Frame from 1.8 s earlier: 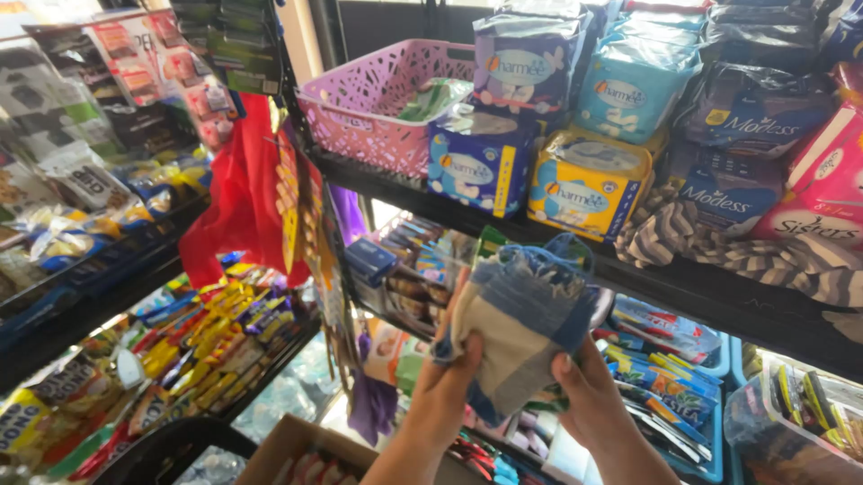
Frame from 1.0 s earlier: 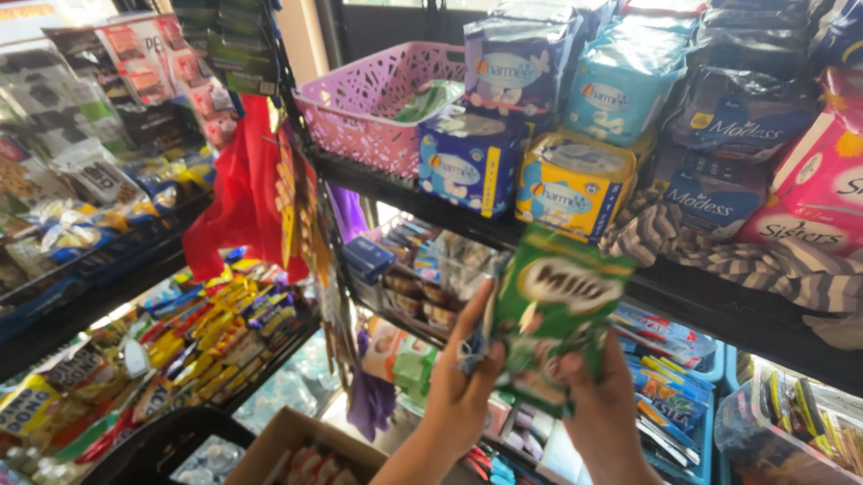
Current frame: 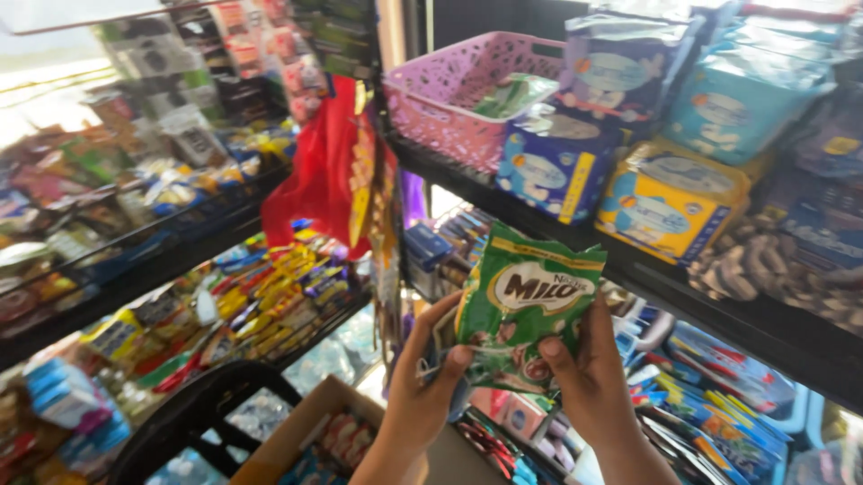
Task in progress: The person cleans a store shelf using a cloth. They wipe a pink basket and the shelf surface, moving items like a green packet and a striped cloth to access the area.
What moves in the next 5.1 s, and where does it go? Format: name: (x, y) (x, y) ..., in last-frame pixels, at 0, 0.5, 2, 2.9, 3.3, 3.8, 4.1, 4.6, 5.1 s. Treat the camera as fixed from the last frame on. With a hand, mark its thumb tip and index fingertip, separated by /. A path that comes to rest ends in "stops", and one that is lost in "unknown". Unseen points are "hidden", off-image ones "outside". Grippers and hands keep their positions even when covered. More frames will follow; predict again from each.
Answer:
blue and beige cloth: (442, 375) (357, 415) outside outside outside outside outside outside outside
green Milo packet: (526, 313) (410, 359) outside outside outside outside hidden hidden hidden
left hand: (471, 345)/(461, 297) (383, 381)/(354, 341) outside outside outside outside outside outside outside/(439, 427)
right hand: (544, 337)/(577, 275) (435, 374)/(441, 303) outside/(352, 474) outside outside outside outside outside (532, 470)/(493, 403)

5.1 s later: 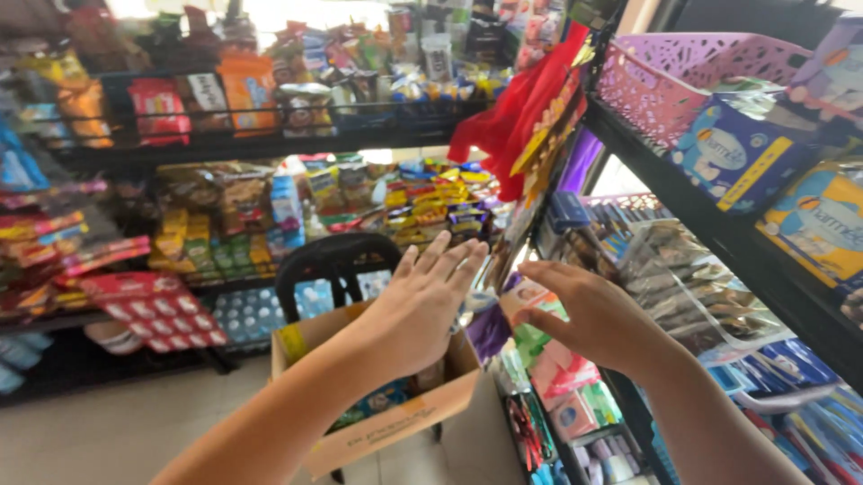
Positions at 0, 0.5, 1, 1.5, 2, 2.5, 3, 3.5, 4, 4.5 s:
blue and beige cloth: (475, 303) (558, 187) (646, 84) outside hidden hidden hidden hidden hidden (843, 51)
green Milo packet: (746, 94) (746, 94) (746, 94) (735, 85) (725, 76) (734, 98) (738, 58) outside outside (789, 191)
left hand: (441, 312)/(476, 246) (536, 196)/(573, 119) (641, 95)/(675, 36) (704, 3)/outside (719, 48)/(736, 37) (685, 96)/(689, 98) (721, 24)/(717, 34) outside outside (765, 86)/(808, 86)
right hand: (523, 317)/(523, 268) (552, 226)/(571, 173) (658, 99)/(672, 75) outside (747, 51)/(751, 47) (703, 105)/(722, 103) (734, 66)/(749, 65) outside outside (830, 81)/(862, 64)

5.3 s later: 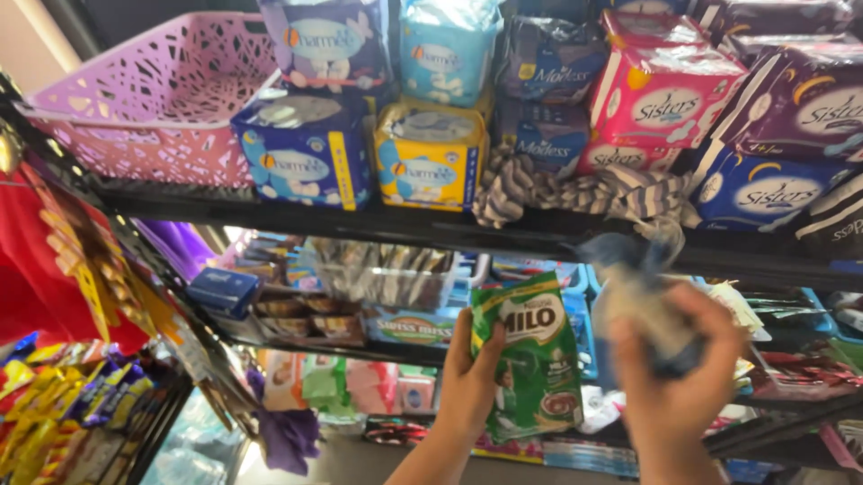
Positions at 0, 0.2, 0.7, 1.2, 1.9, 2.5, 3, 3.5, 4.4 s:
blue and beige cloth: (645, 303) (512, 314) (527, 291) (554, 279) (548, 283) (533, 332) (606, 314) (496, 364) (512, 330)
green Milo packet: (529, 357) (469, 338) (473, 326) (507, 310) (476, 307) (456, 293) (529, 247) (504, 260) (504, 246)
left hand: (500, 331)/(497, 309) (501, 347)/(501, 315) (473, 323)/(463, 287) (475, 300)/(485, 261) (442, 288)/(434, 261) (398, 269)/(427, 243) (505, 308)/(461, 249) (434, 283)/(511, 273) (434, 265)/(504, 246)
right hand: (608, 324)/(657, 298) (482, 387)/(478, 353) (508, 335)/(498, 290) (559, 312)/(578, 248) (540, 314)/(555, 278) (510, 381)/(545, 309) (537, 324)/(614, 272) (510, 379)/(507, 362) (503, 400)/(511, 319)

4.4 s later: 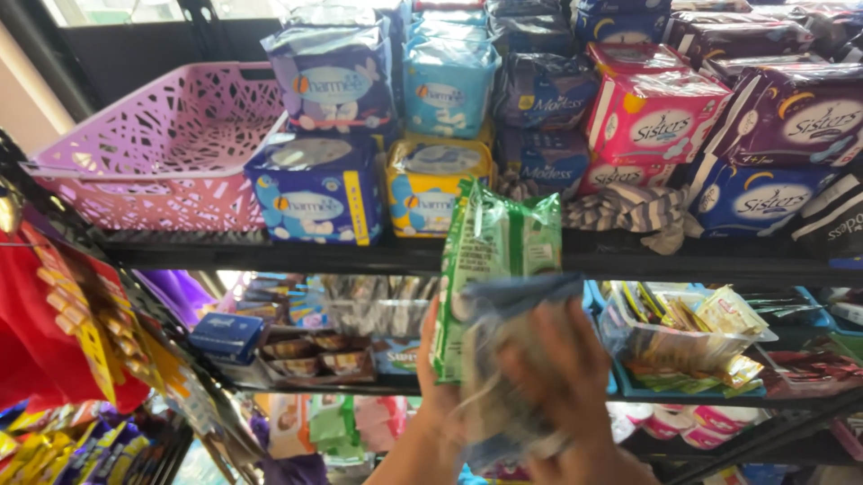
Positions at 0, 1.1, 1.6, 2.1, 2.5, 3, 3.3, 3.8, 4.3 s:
blue and beige cloth: (515, 361) (509, 360) (556, 299) (562, 291) (533, 256) (503, 317) (543, 340) (516, 338) (433, 404)
green Milo packet: (499, 276) (523, 279) (519, 391) (510, 403) (513, 334) (469, 281) (470, 304) (443, 339) (366, 467)
left hand: (431, 300)/(499, 276) (449, 321)/(495, 311) (484, 369)/(544, 361) (455, 362)/(574, 387) (493, 350)/(492, 297) (407, 301)/(439, 264) (399, 325)/(440, 277) (423, 371)/(390, 325) outside/(309, 453)
right hand: (512, 435)/(513, 349) (484, 442)/(479, 371) (532, 295)/(544, 265) (587, 267)/(561, 264) (523, 259)/(543, 218) (471, 375)/(465, 325) (550, 340)/(563, 276) (482, 332)/(497, 276) (403, 426)/(395, 359)

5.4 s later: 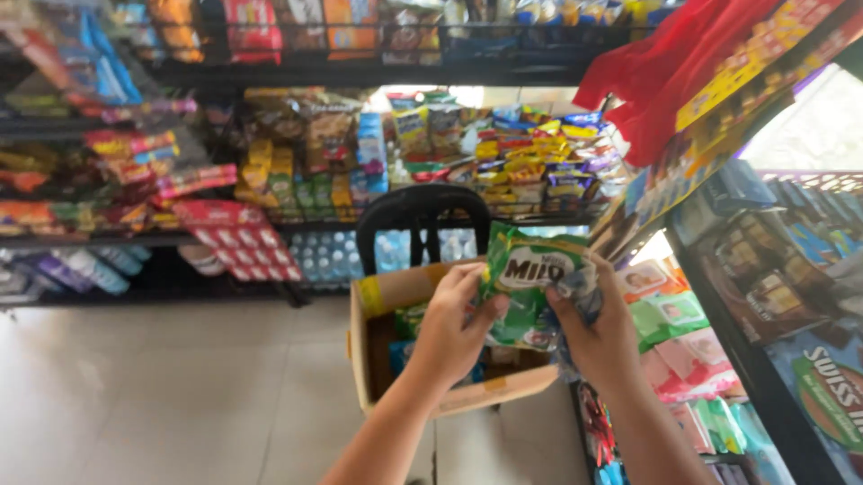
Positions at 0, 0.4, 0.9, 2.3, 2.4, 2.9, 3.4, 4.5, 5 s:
blue and beige cloth: (576, 307) (521, 356) (443, 386) (443, 400) (457, 407) (590, 474) outside outside outside
green Milo packet: (529, 287) (474, 369) (405, 404) (367, 431) (367, 431) (367, 431) (367, 431) hidden hidden
left hand: (506, 291)/(500, 265) (464, 347)/(460, 326) (405, 377)/(396, 368) (415, 391)/(410, 363) (426, 396)/(421, 367) (513, 479)/(501, 421) outside/(657, 442) outside outside
right hand: (551, 286)/(574, 248) (499, 344)/(518, 315) (431, 377)/(441, 355) (429, 392)/(427, 377) (446, 395)/(442, 379) (598, 483)/(573, 425) outside/(847, 481) outside outside

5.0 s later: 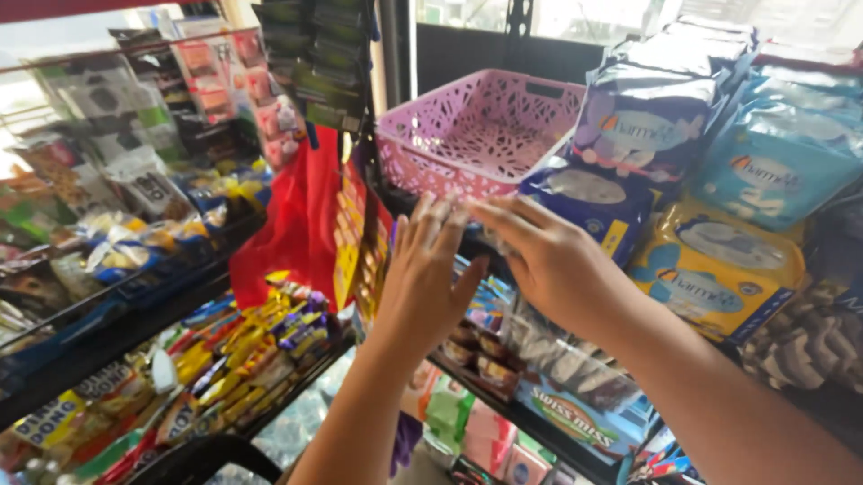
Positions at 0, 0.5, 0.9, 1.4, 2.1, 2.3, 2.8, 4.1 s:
blue and beige cloth: (494, 249) (445, 184) (430, 168) (432, 168) (453, 172) (451, 154) (453, 131) (468, 167)
pink plastic basket: (479, 139) (479, 139) (479, 139) (476, 137) (472, 127) (465, 120) (455, 67) (470, 32)
left hand: (482, 266)/(460, 208) (417, 162)/(424, 126) (412, 143)/(418, 139) (402, 133)/(398, 137) (362, 130)/(386, 117) (364, 129)/(386, 98) (419, 136)/(389, 57) (457, 148)/(393, 44)
right hand: (508, 257)/(469, 204) (467, 173)/(439, 125) (446, 164)/(444, 150) (446, 166)/(443, 152) (460, 149)/(456, 132) (459, 135)/(457, 120) (458, 109)/(466, 80) (485, 158)/(491, 135)

